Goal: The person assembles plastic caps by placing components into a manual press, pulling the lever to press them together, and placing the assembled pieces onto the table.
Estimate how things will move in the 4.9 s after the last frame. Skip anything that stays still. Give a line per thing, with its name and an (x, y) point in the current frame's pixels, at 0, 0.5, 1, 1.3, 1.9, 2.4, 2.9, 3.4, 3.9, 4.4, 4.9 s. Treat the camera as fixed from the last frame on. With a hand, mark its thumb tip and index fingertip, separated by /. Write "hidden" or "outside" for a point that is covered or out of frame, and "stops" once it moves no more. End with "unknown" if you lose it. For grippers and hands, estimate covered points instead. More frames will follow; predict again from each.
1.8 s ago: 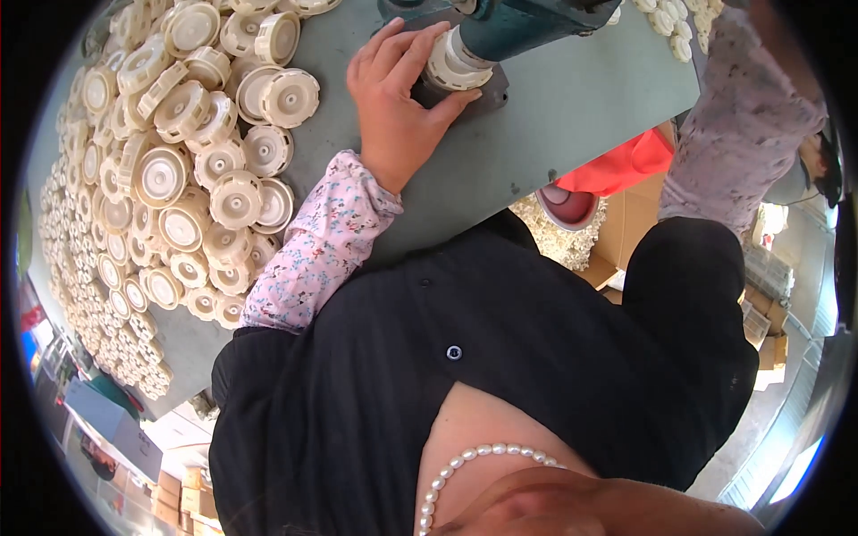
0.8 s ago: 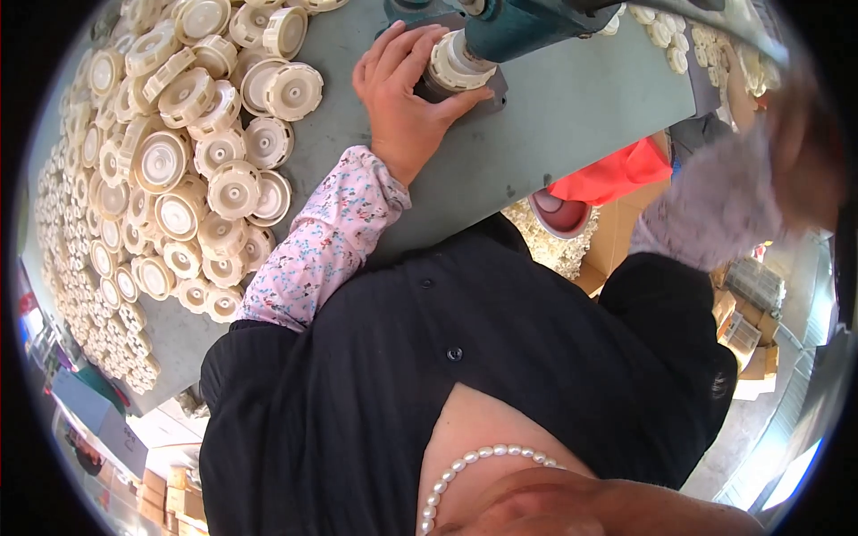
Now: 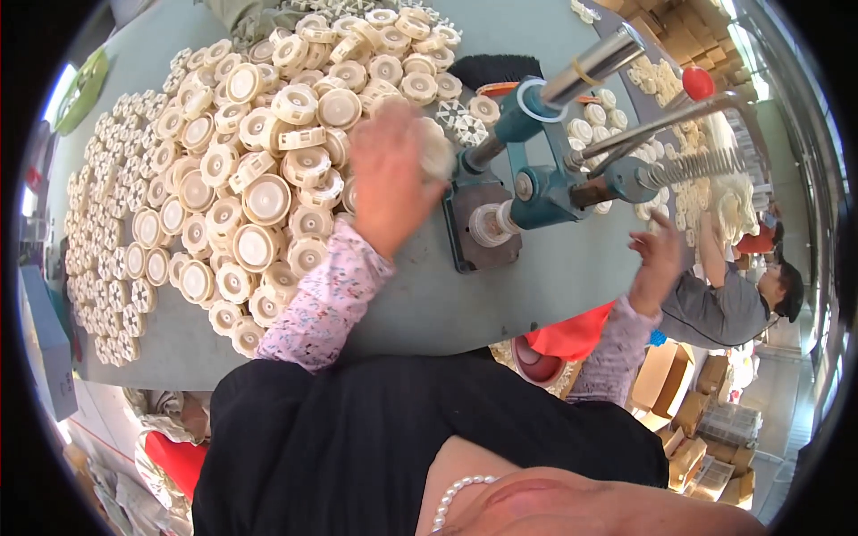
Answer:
cream plastic cap: hidden hidden (597, 192) (592, 187) (592, 182) (574, 179) (556, 209) (559, 219) (554, 213) (555, 276) (584, 252)
small white spoked plastic piece: hidden hidden hidden hidden hidden hidden hidden hidden hidden (386, 356) (550, 203)
left hand: (456, 181)/(446, 135) (471, 129)/(466, 116) (442, 82)/(448, 76) (443, 98)/(447, 92) (341, 327)/(342, 316) (336, 320)/(334, 311) (343, 322)/(341, 313) (354, 326)/(350, 318) (338, 331)/(335, 321) (381, 320)/(402, 315) (476, 280)/(465, 219)
right hand: (655, 234)/(653, 217) (588, 198)/(602, 192) (585, 187)/(602, 186) (580, 179)/(597, 177) (580, 168)/(597, 165) (565, 170)/(583, 164) (551, 200)/(570, 188) (555, 207)/(569, 194) (551, 207)/(570, 194) (406, 380)/(403, 362) (560, 229)/(559, 214)

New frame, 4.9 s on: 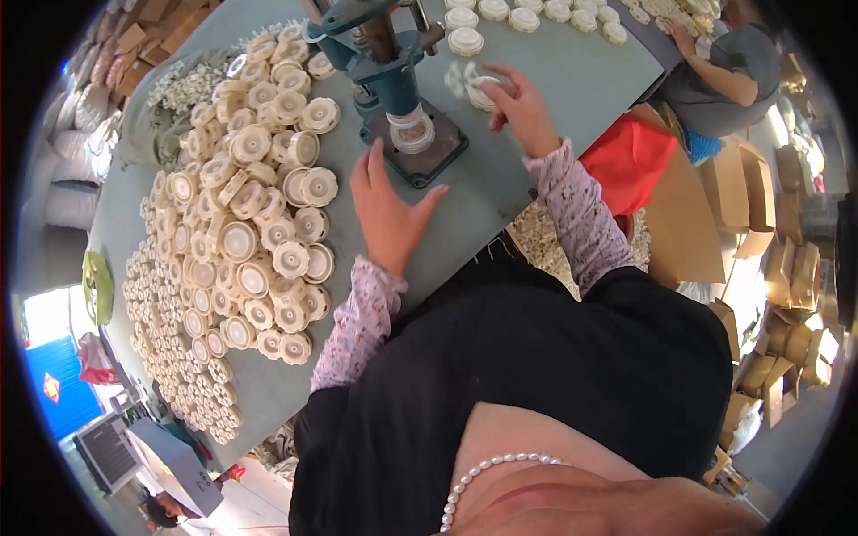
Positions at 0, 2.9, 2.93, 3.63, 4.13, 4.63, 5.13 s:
metal press lever with red knob: (418, 16) (423, 40) (420, 42) (421, 56) (463, 104) hidden hidden
cream plastic cap: (485, 91) (391, 137) (393, 138) (403, 139) (404, 136) (274, 145) (271, 171)
cream plastic cap: (465, 42) hidden hidden hidden hidden hidden (436, 142)
left hand: (438, 188)/(384, 147) (426, 160)/(391, 118) (426, 161)/(393, 119) (416, 161)/(399, 115) (421, 160)/(391, 116) (317, 148)/(267, 125) (423, 172)/(368, 126)
right hand: (487, 91)/(482, 81) (318, 25)/(262, 46) (332, 24)/(272, 46) (613, 79)/(531, 68) (456, 190)/(475, 192) (487, 39)/(499, 42) (455, 153)/(442, 131)

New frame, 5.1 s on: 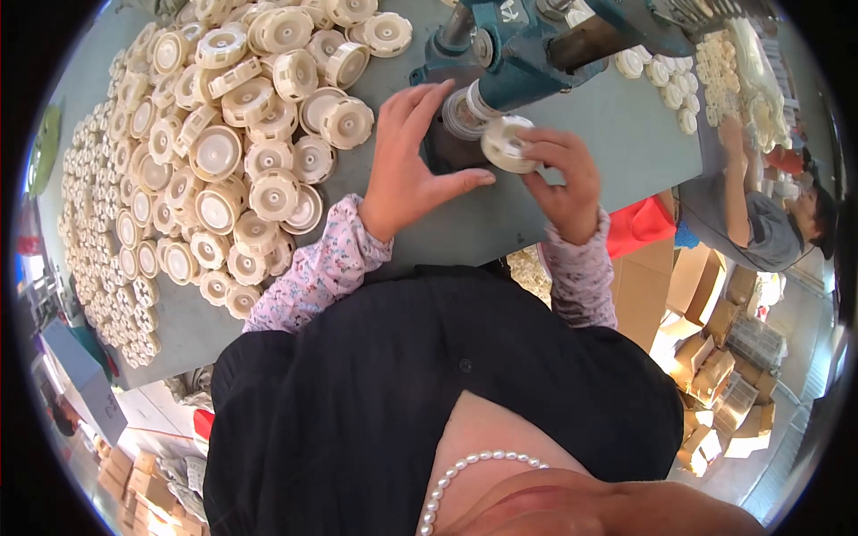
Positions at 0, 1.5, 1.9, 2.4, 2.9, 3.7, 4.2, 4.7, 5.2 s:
metal press lever with red knob: hidden (666, 101) (611, 145) (595, 127) (580, 137) outside outside outside hidden
cream plastic cap: (509, 143) (473, 110) (475, 111) (476, 112) (474, 111) hidden hidden hidden hidden
cream plastic cap: hidden hidden hidden hidden hidden hidden (596, 103) (618, 110) (476, 132)
cream plastic cap: hidden hidden hidden hidden hidden (581, 28) (584, 82) (574, 92) (574, 92)
left hand: (482, 171)/(452, 86) (479, 139)/(477, 80) (493, 139)/(471, 85) (492, 136)/(471, 82) (491, 155)/(445, 67) (395, 71)/(336, 9) (485, 155)/(475, 82) (486, 175)/(452, 85) (488, 165)/(478, 94)
right hand: (517, 161)/(524, 138) (807, 219)/(763, 197) (661, 320)/(663, 294) (665, 310)/(662, 296) (518, 218)/(538, 230) (581, 5)/outside (581, 96)/(597, 71) (605, 130)/(622, 117) (493, 161)/(493, 148)

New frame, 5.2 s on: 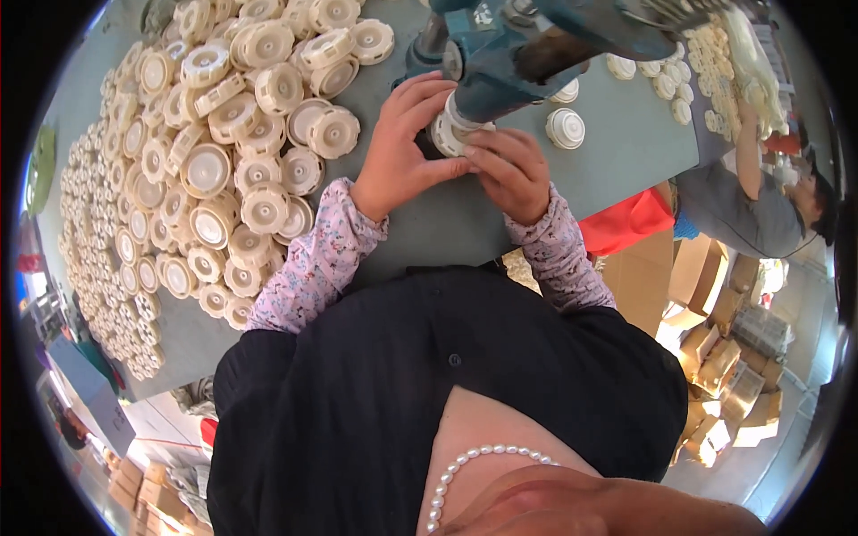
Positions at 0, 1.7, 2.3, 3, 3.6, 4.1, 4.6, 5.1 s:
metal press lever with red knob: hidden (601, 122) (639, 147) hidden hidden hidden hidden (582, 121)
cream plastic cap: (460, 133) (457, 112) (455, 111) (282, 86) stops
cream plastic cap: (564, 129) (564, 129) (564, 129) (512, 156) (454, 110) stops
left hand: (472, 165)/(458, 94) (470, 144)/(445, 91) (460, 139)/(446, 88) (468, 181)/(459, 126) (474, 141)/(457, 81) (462, 138)/(459, 81) (452, 141)/(460, 83) (475, 139)/(457, 85)
right hand: (477, 160)/(475, 148) (720, 303)/(714, 270) (661, 255)/(670, 237) (513, 174)/(514, 146) (593, 101)/(598, 86) unknown

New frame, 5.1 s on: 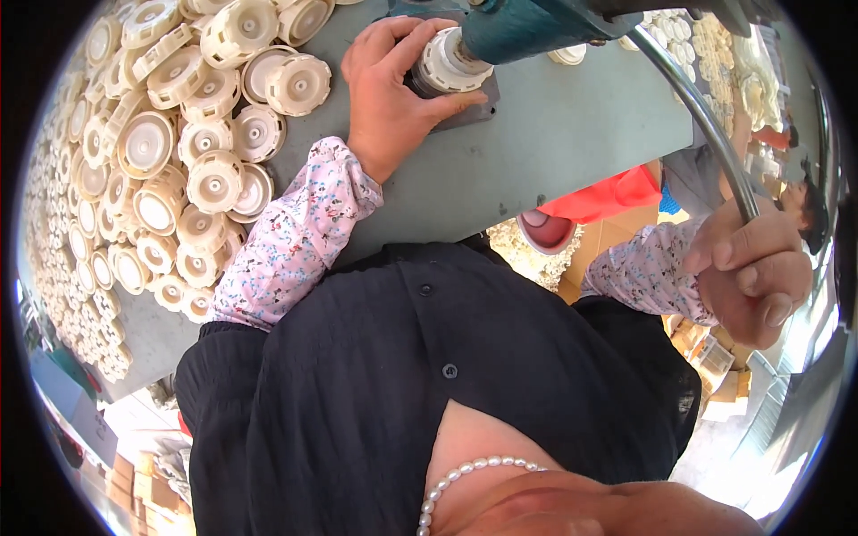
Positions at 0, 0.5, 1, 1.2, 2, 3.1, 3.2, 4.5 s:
metal press lever with red knob: (700, 110) (693, 109) (697, 118) (632, 129) hidden hidden hidden hidden
cream plastic cap: (454, 63) (456, 62) (454, 60) (449, 60) (136, 37) hidden hidden hidden
cream plastic cap: (568, 52) (568, 52) (568, 52) (568, 52) (573, 55) (451, 57) stops
left hand: (471, 96)/(456, 32) (479, 93)/(454, 18) (474, 94)/(448, 32) (470, 95)/(443, 33) (309, 7)/outside (471, 94)/(452, 25) (474, 92)/(456, 22) (445, 89)/(459, 23)
right hand: (777, 319)/(743, 287) (771, 319)/(738, 287) (758, 312)/(729, 283) (589, 265)/(612, 257) (584, 48)/(586, 41) (483, 92)/(517, 49) (491, 93)/(521, 52) unknown

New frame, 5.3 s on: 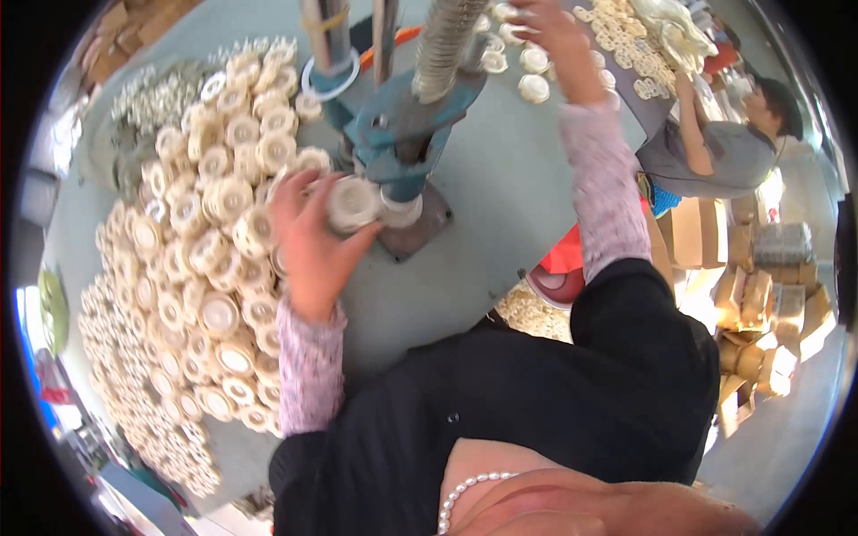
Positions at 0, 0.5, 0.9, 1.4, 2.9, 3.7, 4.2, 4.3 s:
hollow cream cap shell: (493, 62) hidden hidden hidden (454, 263) (455, 275) (429, 269) (429, 269)
white round cap insert: hidden hidden (473, 13) (483, 51) (426, 273) (419, 266) (372, 280) (371, 287)
left hand: (370, 228)/(334, 178) (387, 259)/(348, 220) (405, 254)/(367, 213) (404, 241)/(364, 203) (451, 305)/(431, 254) (424, 292)/(427, 282) (356, 285)/(357, 263) (366, 289)/(364, 265)
right hand: (535, 14)/(518, 6) (459, 4)/outside (459, 26)/(461, 12) (454, 79)/(453, 55) (466, 285)/(461, 251) (452, 271)/(442, 246) (471, 270)/(473, 234) (462, 277)/(465, 241)

